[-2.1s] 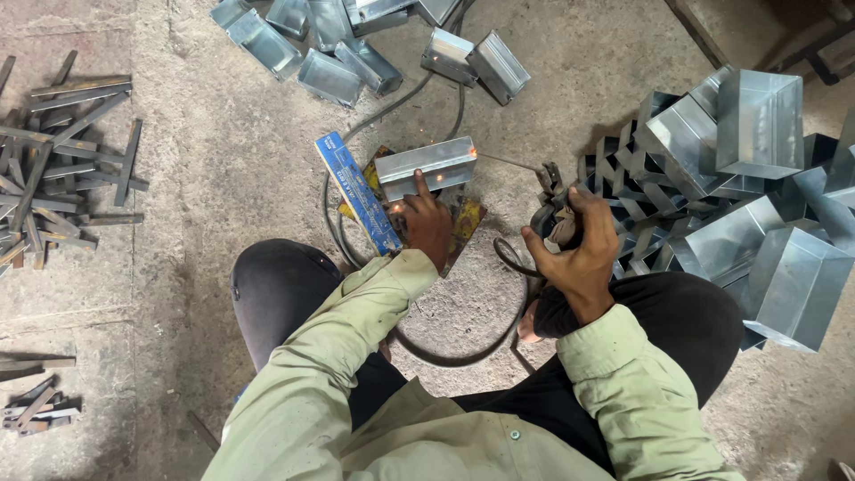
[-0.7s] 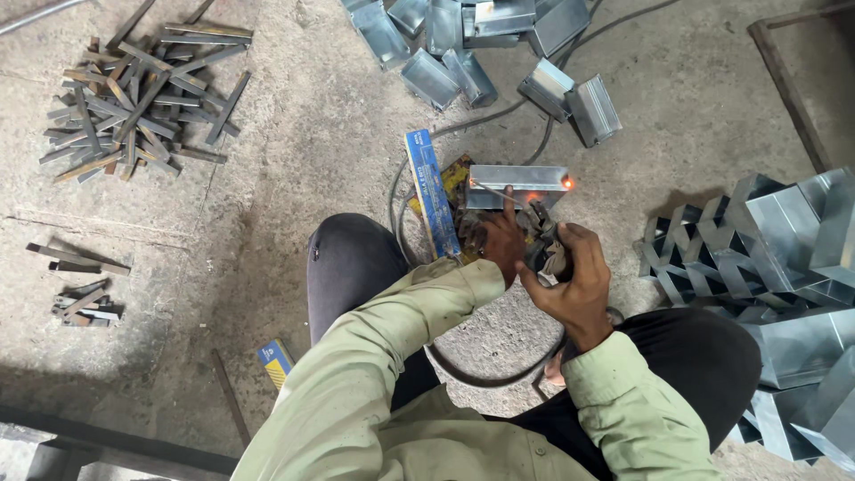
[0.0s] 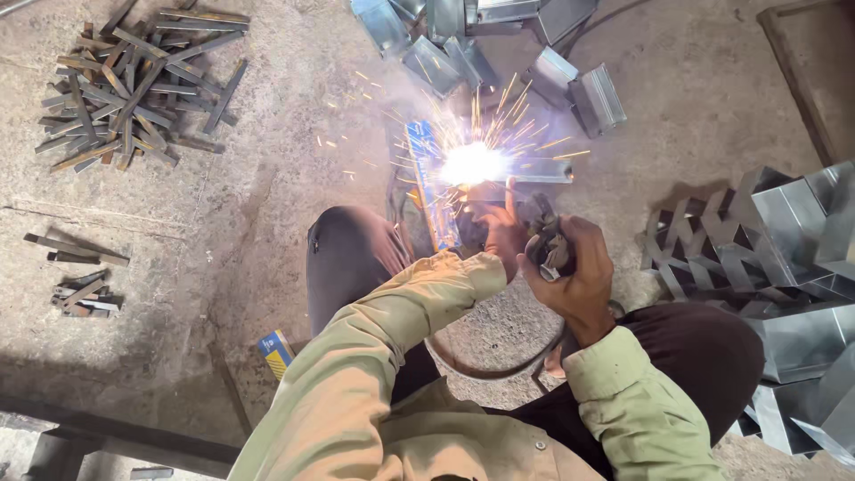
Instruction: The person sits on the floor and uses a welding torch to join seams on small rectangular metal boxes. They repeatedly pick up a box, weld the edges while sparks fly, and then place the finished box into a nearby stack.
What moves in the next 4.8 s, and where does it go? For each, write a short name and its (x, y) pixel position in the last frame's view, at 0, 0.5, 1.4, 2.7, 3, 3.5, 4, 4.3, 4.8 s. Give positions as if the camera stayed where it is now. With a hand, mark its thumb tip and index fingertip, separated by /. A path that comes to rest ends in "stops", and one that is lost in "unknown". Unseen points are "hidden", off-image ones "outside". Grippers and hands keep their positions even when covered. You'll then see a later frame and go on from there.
welding electrode holder with rod: (548, 238) (609, 231) (659, 254) (620, 225) (617, 222) (617, 222) (623, 229) (633, 234) (600, 227)
rectangular sheet-metal box: (524, 174) (513, 180) (511, 174) (510, 163) stops
left hand: (519, 229)/(511, 200) (523, 216)/(518, 203) (484, 171)/(493, 165) (471, 102)/(478, 88) (469, 102)/(475, 90) (470, 103)/(475, 92) stops
right hand: (524, 255)/(562, 220) (571, 242)/(631, 219) (618, 254)/(686, 245) (581, 230)/(642, 216) (579, 230)/(638, 215) (579, 229)/(636, 215) (593, 225)/(643, 218) (616, 219)/(664, 219) (569, 241)/(620, 215)

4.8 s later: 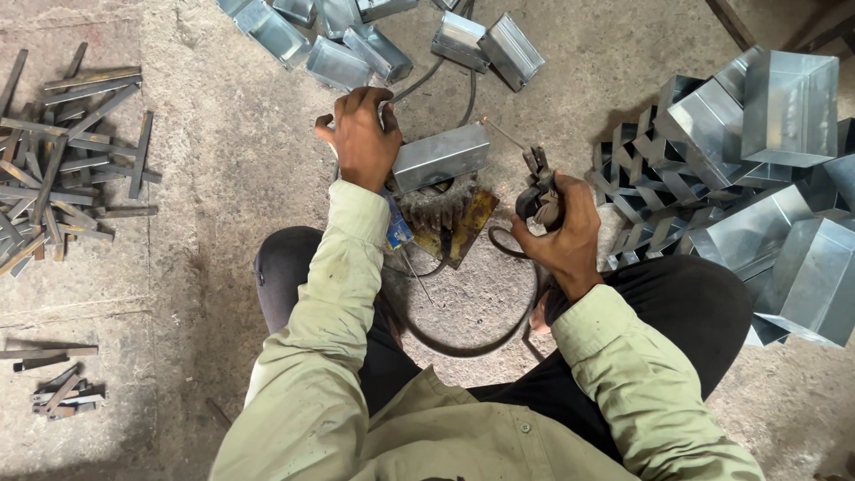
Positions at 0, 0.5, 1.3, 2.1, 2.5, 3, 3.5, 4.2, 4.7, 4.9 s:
welding electrode holder with rod: (541, 194) (542, 193) (481, 211) (467, 211) (475, 210) (577, 182) (659, 224) (752, 245) (800, 297) (845, 263)
rectangular sheet-metal box: (440, 158) (440, 158) (440, 158) (440, 158) (440, 158) (440, 161) (439, 131) hidden hidden hidden
rectangular sheet-metal box: (810, 282) (810, 282) (810, 282) (810, 282) (810, 282) (810, 282) (810, 282) (810, 282) (831, 311) (801, 219)
left hand: (387, 113)/(387, 100) (390, 106)/(388, 95) (309, 93)/(303, 75) (307, 94)/(301, 74) (308, 90)/(301, 72) (409, 131)/(396, 100) (408, 138)/(414, 117) (728, 266)/(757, 241) (812, 300)/(818, 304) (770, 229)/(787, 232)
right hand: (518, 216)/(556, 177) (517, 215)/(555, 178) (461, 236)/(491, 187) (455, 233)/(475, 188) (457, 236)/(478, 187) (547, 198)/(605, 164) (632, 227)/(702, 203) (702, 260)/(788, 239) (724, 298)/outside (815, 291)/outside

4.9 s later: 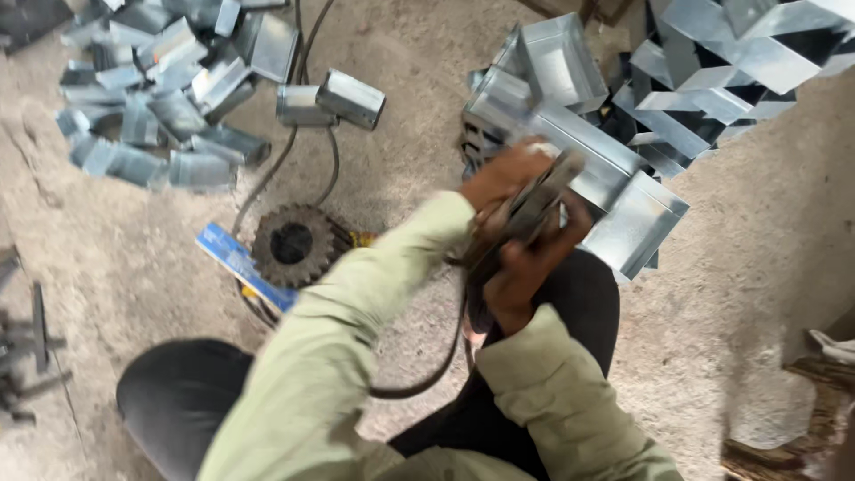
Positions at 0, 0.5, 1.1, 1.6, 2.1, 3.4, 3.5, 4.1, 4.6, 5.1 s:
welding electrode holder with rod: (534, 211) (474, 209) (363, 233) (364, 234) (364, 234) (296, 245) (289, 254) (284, 259) stops
rectangular sheet-metal box: (581, 158) (319, 263) (291, 238) (238, 248) stops
left hand: (551, 181)/(562, 179) (327, 278)/(306, 243) (311, 245)/(287, 210) (233, 222)/(199, 200) (213, 216)/(191, 201) (135, 228)/(118, 219) (124, 234)/(107, 228) (121, 236)/(106, 228) (115, 234)/(94, 226) (116, 237)/(98, 228)
right hand: (511, 249)/(563, 194) (484, 187)/(461, 189) (355, 260)/(367, 212) (359, 261)/(366, 211) (360, 257)/(366, 212) (299, 272)/(291, 228) (295, 282)/(280, 236) (290, 287)/(268, 241) (291, 287)/(261, 245) (289, 283)/(267, 236)

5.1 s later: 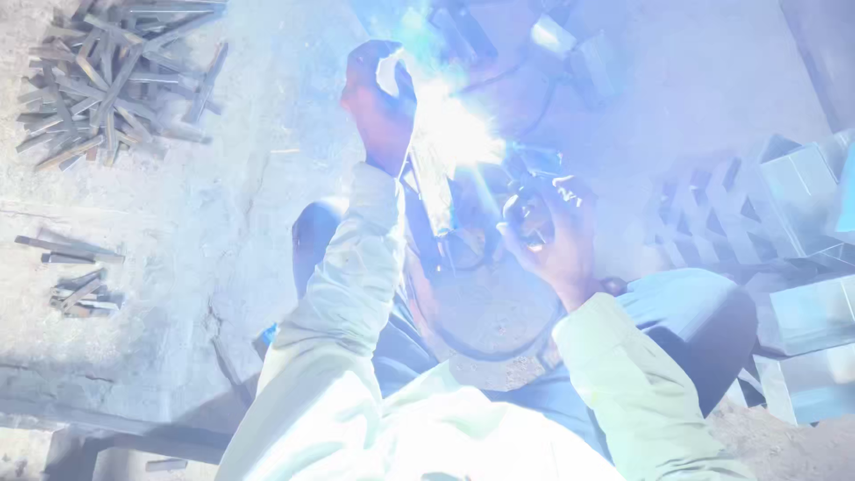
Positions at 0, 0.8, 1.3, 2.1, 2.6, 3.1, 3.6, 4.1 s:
welding electrode holder with rod: (529, 211) (693, 234) (719, 250) (661, 235) (659, 237) (659, 235) stops
rectangular sheet-metal box: (521, 163) (520, 156) (526, 179) (548, 139) (548, 140) (547, 141) (546, 139) (537, 142)
left hand: (399, 66)/(396, 48) (513, 181)/(519, 173) (486, 164)/(491, 146) (515, 162)/(526, 141) (518, 161)/(532, 138) (511, 162)/(526, 136) (511, 173)/(527, 137) (511, 165)/(527, 126)
right hand: (509, 225)/(548, 179) (648, 241)/(731, 228) (667, 248)/(756, 238) (622, 251)/(689, 224) (618, 252)/(687, 224) (620, 253)/(685, 223) (620, 252)/(685, 222) (624, 250)/(676, 220)

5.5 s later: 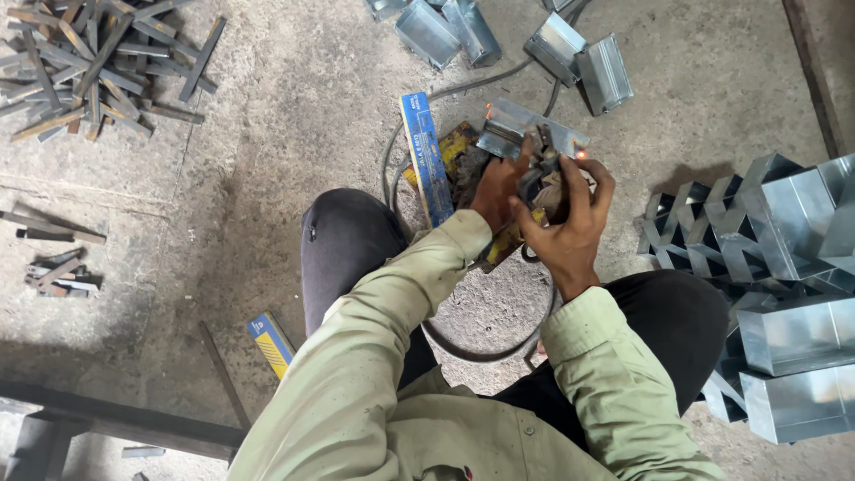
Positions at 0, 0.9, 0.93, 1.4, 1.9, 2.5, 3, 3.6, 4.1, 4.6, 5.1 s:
welding electrode holder with rod: (545, 180) (539, 185) (539, 184) (536, 181) (533, 177) (553, 182) (680, 225) (735, 296) outside (851, 345) (698, 280)
rectangular sheet-metal box: (530, 136) (528, 136) (528, 136) (524, 132) (529, 133) (523, 134) (518, 136) outside outside outside outside
rectangular sheet-metal box: (842, 227) (842, 227) (842, 227) (842, 227) (842, 227) (842, 227) (842, 227) (842, 227) (854, 235) (794, 186) (522, 186)
left hand: (530, 183)/(533, 140) (531, 176)/(541, 142) (530, 177)/(540, 143) (527, 178)/(536, 143) (537, 185)/(534, 177) (527, 187)/(533, 158) (529, 148)/(529, 136) (610, 8)/outside (814, 251)/(850, 242) (795, 174)/(793, 166) (543, 170)/(545, 161)
right hand: (515, 203)/(564, 158) (516, 213)/(553, 169) (516, 212)/(553, 169) (514, 208)/(551, 166) (512, 205)/(550, 160) (529, 200)/(559, 164) (722, 204)/(690, 204) (759, 301)/(734, 281) (830, 325)/outside (812, 334)/outside (652, 274)/(743, 260)

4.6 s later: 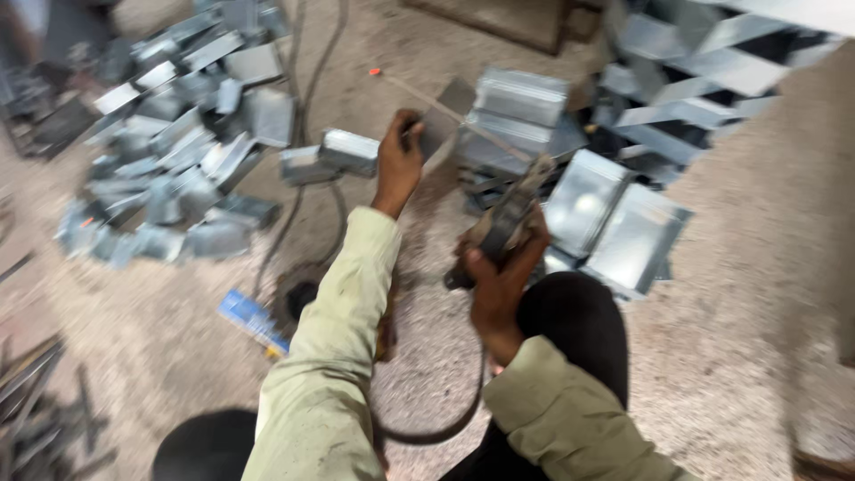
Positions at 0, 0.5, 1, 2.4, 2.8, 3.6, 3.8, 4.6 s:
welding electrode holder with rod: (505, 227) (395, 282) (351, 304) (351, 290) (354, 289) (276, 328) stops
rectangular sheet-metal box: (441, 123) (294, 306) (265, 303) stops
left hand: (420, 125)/(419, 119) (303, 276)/(300, 267) (332, 354)/(332, 336) (372, 368)/(373, 357) (379, 367)/(374, 355) (387, 332)/(381, 312) (387, 335)/(381, 316) (382, 351)/(383, 341)
right hand: (471, 252)/(531, 204) (372, 306)/(396, 245) (352, 340)/(346, 276) (354, 323)/(344, 267) (354, 318)/(343, 271) (286, 362)/(265, 309) stops

